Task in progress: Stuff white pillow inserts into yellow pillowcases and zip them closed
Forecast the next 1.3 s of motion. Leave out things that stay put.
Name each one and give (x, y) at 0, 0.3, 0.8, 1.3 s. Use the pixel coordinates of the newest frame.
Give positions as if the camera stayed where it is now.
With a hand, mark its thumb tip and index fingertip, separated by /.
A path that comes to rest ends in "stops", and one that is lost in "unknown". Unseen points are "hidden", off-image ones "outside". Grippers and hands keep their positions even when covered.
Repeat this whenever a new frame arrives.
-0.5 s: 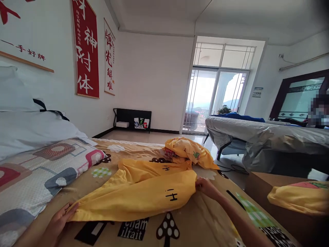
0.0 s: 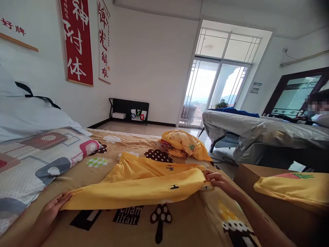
yellow rabbit-print pillowcase: (147, 183) (146, 193) (144, 193) (142, 196)

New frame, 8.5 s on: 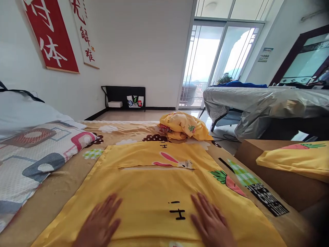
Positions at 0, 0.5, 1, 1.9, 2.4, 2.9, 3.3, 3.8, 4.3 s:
yellow rabbit-print pillowcase: (152, 192) (156, 188) (155, 178) (154, 167) (157, 169) (156, 167) (155, 168) (155, 169) (159, 170)
left hand: (120, 221)/(124, 200) (150, 181)/(153, 168) (109, 184)/(112, 172) (117, 151)/(117, 148) (139, 150)/(138, 145) (160, 163)/(162, 156) (118, 163)/(120, 157) (157, 162)/(160, 159) (155, 152)/(157, 153)
right hand: (191, 216)/(190, 194) (154, 182)/(152, 166) (196, 177)/(193, 170) (188, 149)/(189, 144) (178, 150)/(178, 146) (162, 161)/(160, 154) (191, 159)/(189, 155) (156, 181)/(153, 176) (143, 191)/(147, 190)

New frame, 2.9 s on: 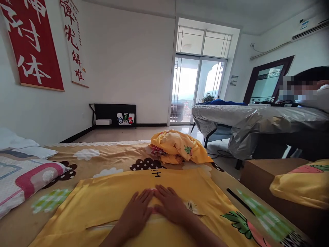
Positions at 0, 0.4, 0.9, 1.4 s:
left hand: (153, 211)/(156, 196) (87, 217)/(94, 203) (148, 209)/(153, 202) (146, 190)/(148, 191)
right hand: (156, 207)/(152, 193) (195, 197)/(190, 189) outside/(142, 239) outside

